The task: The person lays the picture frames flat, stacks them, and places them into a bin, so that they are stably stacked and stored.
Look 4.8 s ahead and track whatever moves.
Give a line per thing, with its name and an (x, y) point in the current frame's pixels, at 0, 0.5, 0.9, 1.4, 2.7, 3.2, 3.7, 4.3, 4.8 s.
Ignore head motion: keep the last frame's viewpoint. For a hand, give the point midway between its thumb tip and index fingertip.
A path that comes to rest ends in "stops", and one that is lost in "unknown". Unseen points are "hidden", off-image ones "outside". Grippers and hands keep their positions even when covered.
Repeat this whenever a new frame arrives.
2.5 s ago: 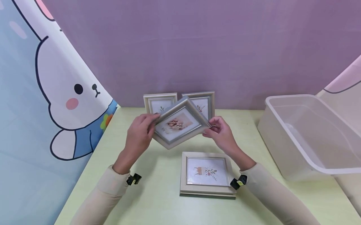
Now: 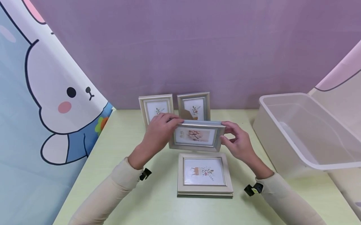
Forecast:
gray picture frame with pink bouquet print: (196, 136) (198, 135) (198, 135) (196, 138) (194, 142) (196, 141) (197, 141) (198, 146) (200, 156)
left hand: (178, 123) (172, 120) (173, 116) (172, 117) (169, 123) (169, 126) (170, 128) (172, 128) (175, 135)
right hand: (221, 131) (224, 131) (225, 131) (224, 132) (222, 137) (223, 136) (224, 136) (225, 134) (224, 140)

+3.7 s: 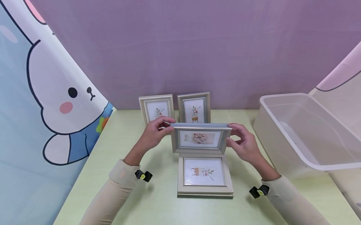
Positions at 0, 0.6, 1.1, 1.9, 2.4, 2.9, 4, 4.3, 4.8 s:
gray picture frame with pink bouquet print: (200, 139) (201, 144) (203, 153) (205, 165) (205, 168) stops
left hand: (173, 126) (175, 126) (178, 133) (181, 146) (181, 148) (181, 149) (180, 128) (180, 123) (180, 119)
right hand: (227, 133) (228, 131) (227, 137) (226, 148) (224, 151) (223, 152) (220, 127) (218, 115) (214, 98)

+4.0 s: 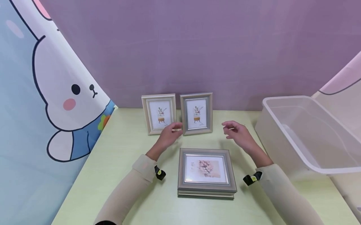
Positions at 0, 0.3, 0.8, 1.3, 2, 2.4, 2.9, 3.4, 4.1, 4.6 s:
left hand: (182, 128) (182, 123) (182, 119) (181, 118) (182, 118) (182, 118) (182, 116) (183, 115) (186, 112) (185, 109)
right hand: (222, 127) (221, 115) (216, 99) (211, 96) (211, 97) (212, 96) (214, 96) (220, 100) (228, 110) (226, 119)

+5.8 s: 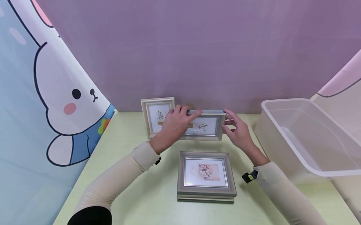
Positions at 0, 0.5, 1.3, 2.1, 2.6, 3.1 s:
left hand: (192, 113) (191, 112) (179, 110) (176, 107) stops

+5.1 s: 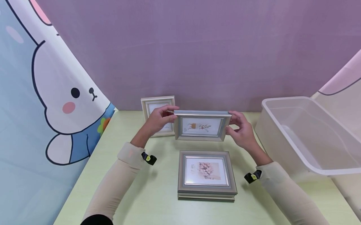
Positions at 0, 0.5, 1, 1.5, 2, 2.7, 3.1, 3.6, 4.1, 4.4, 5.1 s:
gray picture frame with deer print: (201, 126) (202, 127) (203, 135) (205, 150) (206, 163) (206, 170) stops
left hand: (177, 113) (178, 116) (178, 118) (180, 130) (181, 142) (181, 149) (182, 150) (182, 150) (181, 150) (176, 148) (152, 131)
right hand: (227, 120) (229, 121) (231, 125) (230, 135) (228, 146) (227, 155) (226, 155) (226, 156) (226, 154) (226, 146) (216, 108)

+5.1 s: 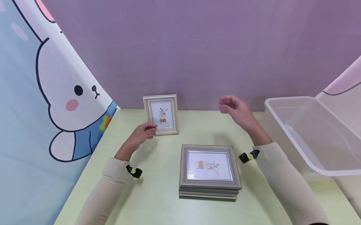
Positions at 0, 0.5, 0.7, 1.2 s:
left hand: (155, 128) (143, 119) (145, 119) (147, 120)
right hand: (219, 103) (196, 92) (190, 92) (178, 94)

